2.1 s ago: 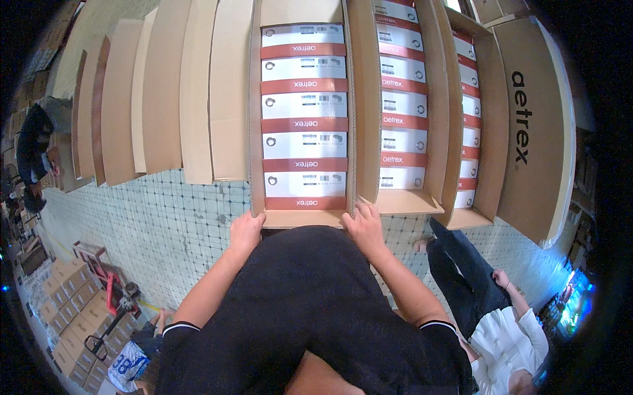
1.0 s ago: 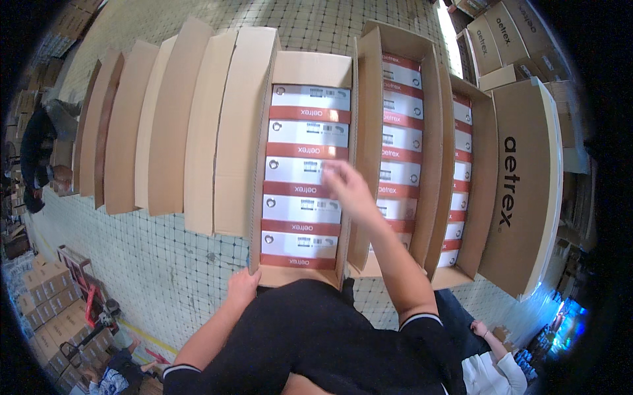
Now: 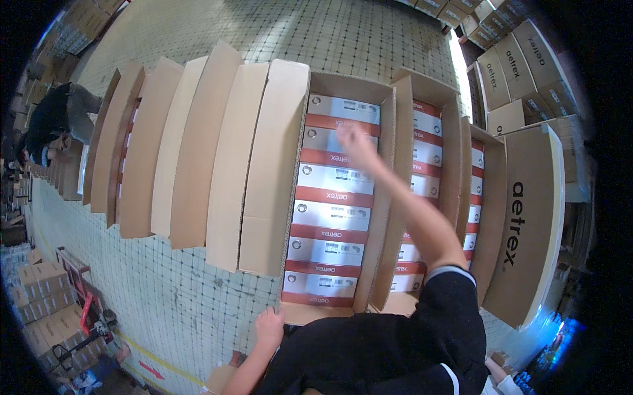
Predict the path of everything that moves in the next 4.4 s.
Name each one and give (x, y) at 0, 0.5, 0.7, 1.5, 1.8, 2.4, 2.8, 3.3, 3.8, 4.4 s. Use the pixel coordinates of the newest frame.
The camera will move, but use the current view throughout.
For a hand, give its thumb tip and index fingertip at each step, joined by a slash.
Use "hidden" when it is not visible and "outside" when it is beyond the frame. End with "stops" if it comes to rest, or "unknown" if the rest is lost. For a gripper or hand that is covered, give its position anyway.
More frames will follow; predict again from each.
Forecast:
long brown carton of shoeboxes: (334, 193) (334, 199) (332, 203) (350, 215) (346, 217) (343, 229) (293, 236) stops
left hand: (278, 320)/(279, 316) (278, 308)/(278, 306) (285, 306)/(283, 302) (300, 120)/(294, 123) (301, 118)/(295, 122) (299, 207)/(285, 195) (280, 312)/(277, 293) (242, 279)/(235, 261) (239, 257)/(236, 238) (221, 260)/(217, 241)
right hand: (341, 136)/(342, 134) (347, 322)/(355, 307) (352, 313)/(360, 307) (435, 165)/(447, 146) (434, 160)/(449, 147) (420, 230)/(433, 221) (351, 302)/(359, 295) (251, 290)/(249, 270) (265, 269)/(261, 250) (275, 273)/(279, 273)

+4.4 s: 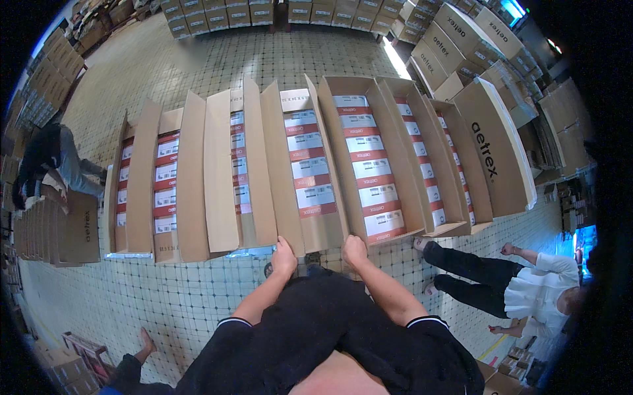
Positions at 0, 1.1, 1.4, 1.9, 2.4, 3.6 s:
long brown carton of shoeboxes: (308, 168) (304, 149) (305, 148) (313, 142) (325, 143) (316, 151)
left hand: (290, 257)/(281, 242) (255, 101)/(243, 106) (256, 102)/(244, 109) (264, 133)/(253, 139) (309, 225)/(306, 213) (286, 223)/(288, 218)
right hand: (347, 244)/(348, 244) (344, 83)/(349, 85) (344, 83)/(349, 86) (349, 116)/(352, 117) (319, 235)/(322, 233) (324, 221)/(330, 204)

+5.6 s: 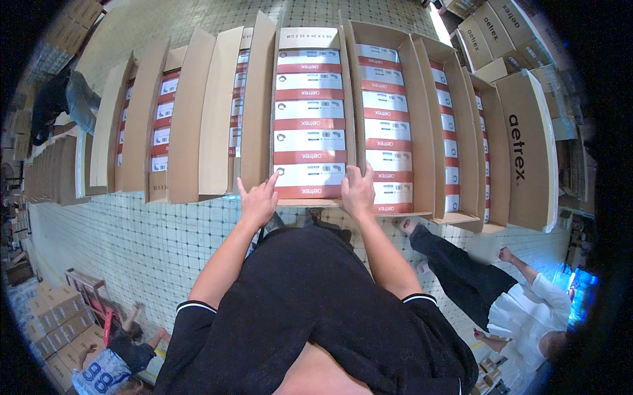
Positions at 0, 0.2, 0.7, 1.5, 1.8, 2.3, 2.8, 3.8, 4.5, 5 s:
long brown carton of shoeboxes: (310, 117) (311, 113) (313, 112) (309, 96) (306, 91) (310, 98) (304, 85) (302, 107) stops
long brown carton of shoeboxes: (235, 114) (235, 114) (235, 114) (235, 114) (235, 114) (235, 114) (235, 114) (254, 102) (250, 104) (238, 85)
left hand: (275, 194)/(276, 172) (274, 192)/(275, 171) (281, 192)/(273, 168) (279, 117)/(268, 115) (280, 122)/(273, 119) (280, 126)/(273, 122) (279, 121)/(271, 119) (237, 195)/(217, 171) (207, 177)/(207, 174) (175, 71)/(170, 79)
right hand: (346, 178)/(351, 167) (344, 175)/(349, 166) (342, 179)/(347, 169) (344, 154)/(351, 140) (318, 68)/(316, 73) (333, 31)/(329, 39) (294, 123)/(296, 124) (242, 211)/(244, 192) (269, 179)/(270, 172) (252, 41)/(255, 39)

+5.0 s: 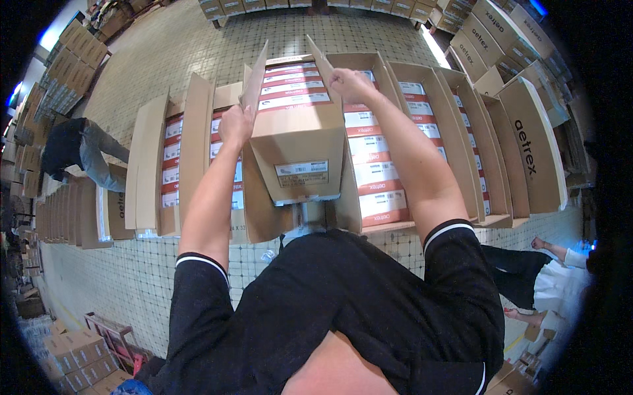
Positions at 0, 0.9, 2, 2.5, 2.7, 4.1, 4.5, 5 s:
long brown carton of shoeboxes: (297, 126) (296, 119) (298, 132) (302, 164) (302, 162) (303, 168) stops
left hand: (249, 107)/(240, 116) (251, 115)/(242, 122) (271, 184)/(265, 193) (282, 241)/(276, 249) (281, 240)/(275, 247) (281, 241)/(274, 233) (283, 238)/(271, 225) (282, 219)/(265, 210)
right hand: (332, 84)/(331, 82) (332, 95)/(333, 95) (337, 179)/(336, 182) (320, 247)/(320, 236) (296, 234)/(301, 217) (349, 219)/(354, 203) stops

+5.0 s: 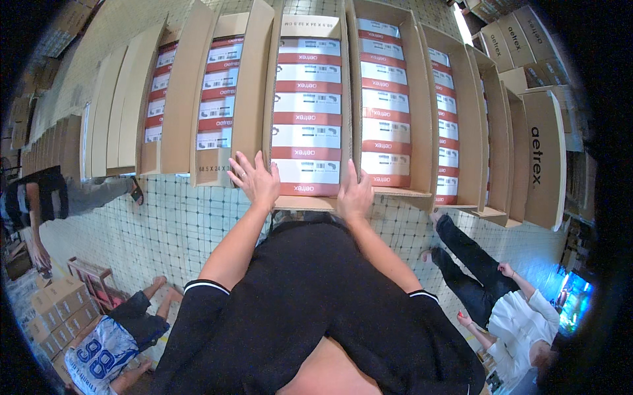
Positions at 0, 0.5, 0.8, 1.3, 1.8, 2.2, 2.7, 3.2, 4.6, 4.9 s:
long brown carton of shoeboxes: (308, 111) (307, 110) (307, 111) (308, 111) (306, 110) (307, 109) (307, 108) (304, 99) (304, 86) (306, 106)
right hand: (346, 181)/(351, 162) (346, 181)/(351, 161) (344, 182)/(351, 162) (345, 183)/(350, 164) (345, 183)/(350, 166) (346, 183)/(351, 165) (341, 174)/(361, 160) (321, 61)/(313, 64) (307, 187)/(308, 186) (356, 93)/(347, 93)

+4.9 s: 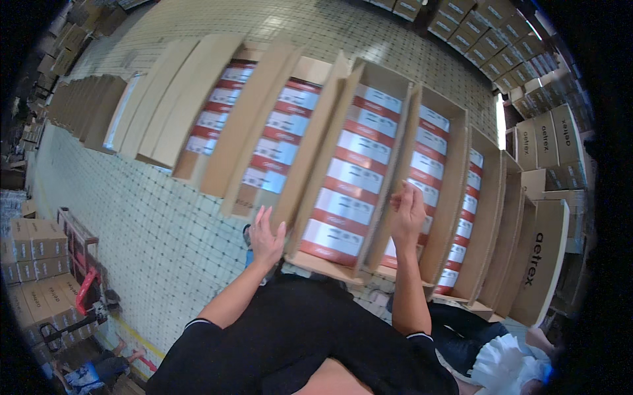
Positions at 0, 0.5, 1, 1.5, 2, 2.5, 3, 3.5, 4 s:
long brown carton of shoeboxes: (278, 138) (291, 141) (285, 144) (284, 143) (282, 144) (282, 151) (285, 161) (275, 172) (281, 163)
left hand: (284, 226)/(267, 208) (232, 205)/(228, 201) (223, 86)/(221, 88) (221, 79)/(216, 81) (219, 82)/(214, 86) (221, 211)/(212, 205) (227, 209)/(234, 188) (224, 207)/(231, 190) (229, 194)/(235, 178)
right hand: (408, 191)/(399, 187) (284, 224)/(294, 229) (329, 117)/(347, 121) (329, 108)/(348, 113) (327, 111)/(346, 119) (278, 231)/(291, 235) (249, 218)/(269, 213) (257, 257)/(263, 255) (282, 243)/(294, 229)

